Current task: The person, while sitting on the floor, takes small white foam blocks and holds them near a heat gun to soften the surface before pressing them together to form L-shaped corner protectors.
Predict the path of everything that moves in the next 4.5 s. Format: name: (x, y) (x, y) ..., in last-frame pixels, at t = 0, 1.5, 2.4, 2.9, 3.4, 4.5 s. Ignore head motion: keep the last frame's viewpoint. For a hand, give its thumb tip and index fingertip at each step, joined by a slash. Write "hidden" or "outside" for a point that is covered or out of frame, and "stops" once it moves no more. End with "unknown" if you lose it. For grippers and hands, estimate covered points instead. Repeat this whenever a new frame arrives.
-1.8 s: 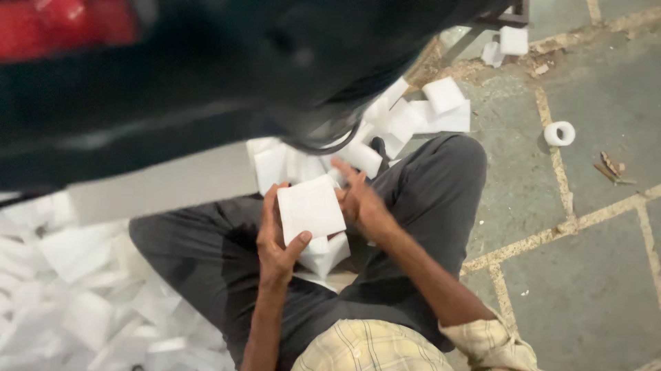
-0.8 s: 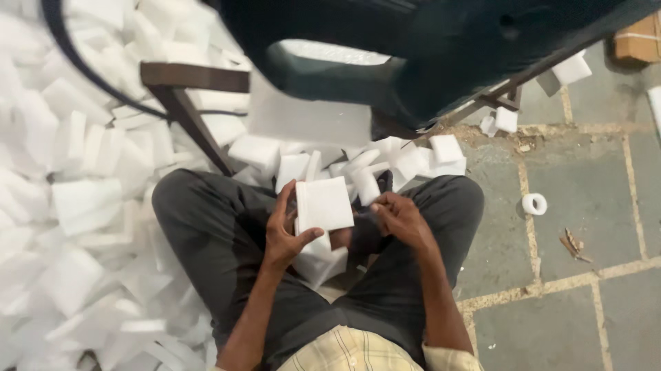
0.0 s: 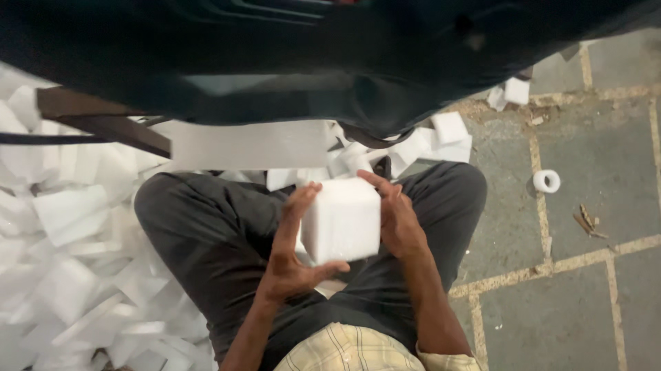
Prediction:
white foam corner protector: (343, 220) (355, 168) (352, 177) (340, 164) (344, 175) hidden
left hand: (349, 268)/(311, 192) (344, 207)/(323, 153) (330, 200)/(330, 167) (306, 189)/(318, 177) (309, 207)/(317, 199) (293, 215)/(287, 201)
right hand: (390, 187)/(361, 173) (381, 165)/(386, 127) (373, 179)/(382, 147) (375, 181)/(370, 176) (374, 201)/(369, 202) (504, 86)/(503, 76)

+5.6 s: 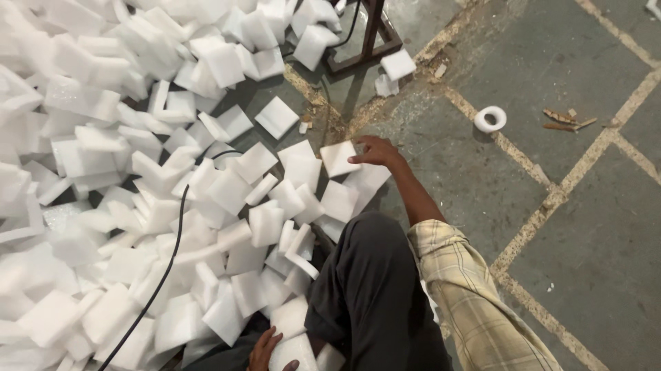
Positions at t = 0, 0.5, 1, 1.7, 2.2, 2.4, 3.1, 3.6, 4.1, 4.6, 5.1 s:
white foam block: (370, 177) (373, 165) (331, 164) hidden hidden hidden hidden hidden hidden hidden hidden
left hand: (300, 354)/(282, 329) (297, 359)/(282, 334) (302, 361)/(285, 333) (302, 358)/(289, 337) (289, 368)/(279, 349) (292, 359)/(282, 343) (291, 338)/(287, 326) (289, 348)/(278, 336) outside/(293, 366) outside (269, 341)/(229, 333)
right hand: (349, 162)/(356, 140) (375, 165)/(363, 144) (327, 160)/(340, 145) (257, 245)/(249, 235) (241, 210)/(221, 193) (239, 218)/(228, 204) (300, 297)/(294, 284) (339, 121)/(338, 106) (317, 162)/(310, 144) (267, 224)/(256, 211) (266, 239)/(264, 231)

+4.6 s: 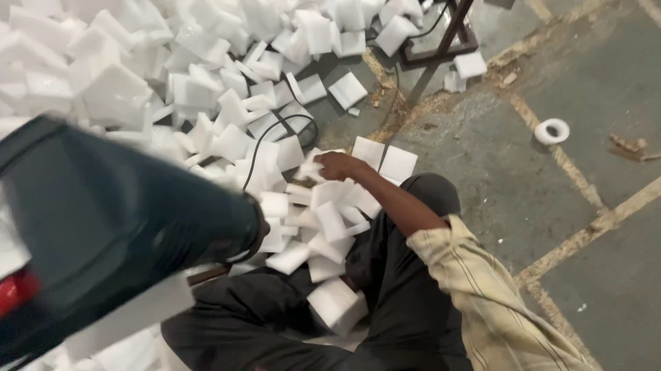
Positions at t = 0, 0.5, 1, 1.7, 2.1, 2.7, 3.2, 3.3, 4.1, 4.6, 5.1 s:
white L-shaped foam piece: hidden (326, 175) (330, 190) (360, 176) (340, 224) (315, 224) (306, 232) (316, 236) (339, 199) (335, 199) (326, 204)
left hand: (299, 348)/(279, 330) (319, 257)/(288, 240) (326, 259)/(308, 241) (318, 249)/(308, 245) (267, 277)/(244, 266) (240, 245)/(235, 228) (251, 242)/(232, 224) (268, 258)/(231, 234) (285, 294)/(258, 275) (312, 242)/(303, 218) (325, 251)/(313, 227)
right hand: (322, 174)/(313, 161) (342, 167)/(336, 164) (341, 191)/(347, 180) (377, 181)/(368, 162) (347, 223)/(344, 214) (316, 204)/(326, 205) (306, 210)/(319, 224) (312, 219)/(319, 231) (352, 200)/(344, 177) (345, 200)/(340, 179) (337, 205)/(330, 184)

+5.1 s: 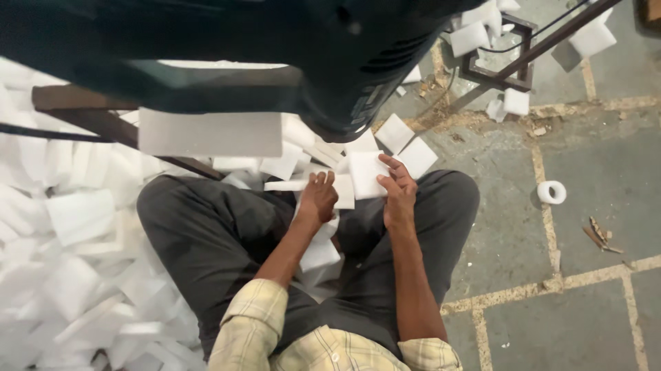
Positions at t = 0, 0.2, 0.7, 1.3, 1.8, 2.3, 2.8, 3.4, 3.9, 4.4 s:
white L-shaped foam piece: (368, 174) (372, 174) (405, 224) (358, 253) (367, 255) (362, 251) (358, 250) (359, 246) (359, 218) (352, 177)
white foam square: hidden hidden (338, 242) (319, 256) (317, 253) (330, 258) (326, 248) (327, 246) (325, 219) (325, 177)
left hand: (330, 217)/(330, 191) (339, 214)/(345, 179) (347, 277)/(340, 219) (331, 284)/(312, 225) (326, 287)/(310, 227) (341, 294)/(319, 220) (335, 282)/(319, 211) (327, 263)/(320, 207) (273, 224)/(312, 180) (286, 163)/(315, 136)
right hand: (379, 180)/(381, 158) (382, 180)/(387, 156) (416, 233)/(431, 199) (366, 262)/(380, 221) (375, 262)/(386, 226) (369, 251)/(379, 216) (367, 252)/(381, 215) (369, 244)/(383, 211) (370, 217)/(382, 182) (372, 156)/(372, 145)

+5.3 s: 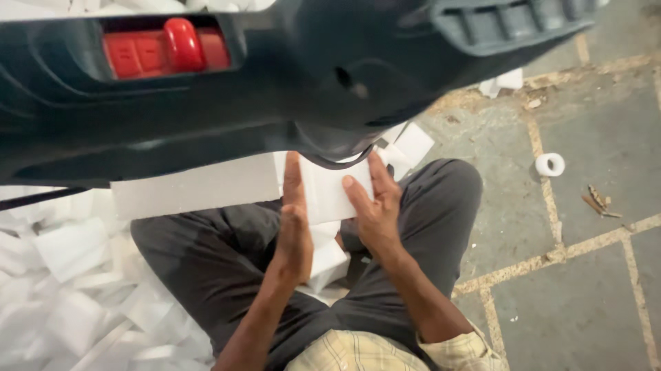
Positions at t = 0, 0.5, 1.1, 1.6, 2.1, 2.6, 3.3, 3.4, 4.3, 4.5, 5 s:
white L-shaped foam piece: (339, 191) (326, 216) (354, 234) (359, 207) (342, 177) (341, 194) (294, 198) (291, 200) (331, 172) (330, 188) (314, 235)
white foam square: hidden hidden (316, 240) (320, 211) (300, 176) hidden hidden hidden hidden hidden hidden
left hand: (282, 211)/(289, 157) (281, 236)/(284, 188) (340, 278)/(309, 204) (341, 246)/(303, 184) (328, 208)/(300, 152) (338, 226)/(308, 169) (290, 234)/(254, 195) (287, 237)/(249, 198) (316, 213)/(296, 173) (316, 235)/(299, 204) (305, 267)/(290, 227)
right hand: (344, 179)/(348, 153) (337, 213)/(345, 176) (378, 234)/(378, 193) (369, 201)/(374, 173) (359, 156)/(368, 122) (355, 189)/(361, 163) (323, 190)/(330, 174) (319, 195)/(324, 176) (371, 182)/(363, 177) (365, 210)/(360, 196) (355, 260)/(346, 247)

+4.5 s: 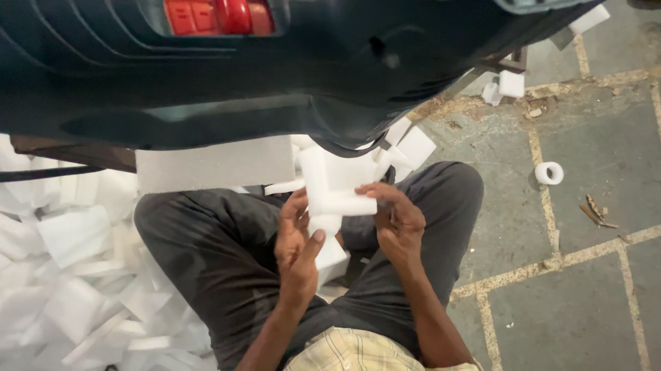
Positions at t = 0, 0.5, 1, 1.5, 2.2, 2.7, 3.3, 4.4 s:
white L-shaped foam piece: (339, 185) (319, 232) (416, 208) hidden hidden hidden hidden hidden
white L-shaped foam piece: hidden hidden (319, 215) (315, 209) (333, 216) (333, 213) (316, 244) (330, 254)
white foam square: (331, 181) (331, 181) (331, 181) (331, 181) (362, 182) (398, 179) (362, 235) (381, 253)
left hand: (323, 232)/(307, 200) (309, 263)/(296, 224) (305, 230)/(286, 215) (310, 232)/(283, 205) (335, 189)/(334, 176) (314, 217)/(323, 204) (331, 247)/(307, 220) (346, 276)/(325, 229)
right hand: (372, 209)/(369, 195) (359, 258)/(352, 245) (436, 169)/(421, 166) (364, 156)/(363, 139) (355, 185)/(344, 162) (379, 185)/(366, 156) (351, 255)/(359, 216) (367, 261)/(375, 215)

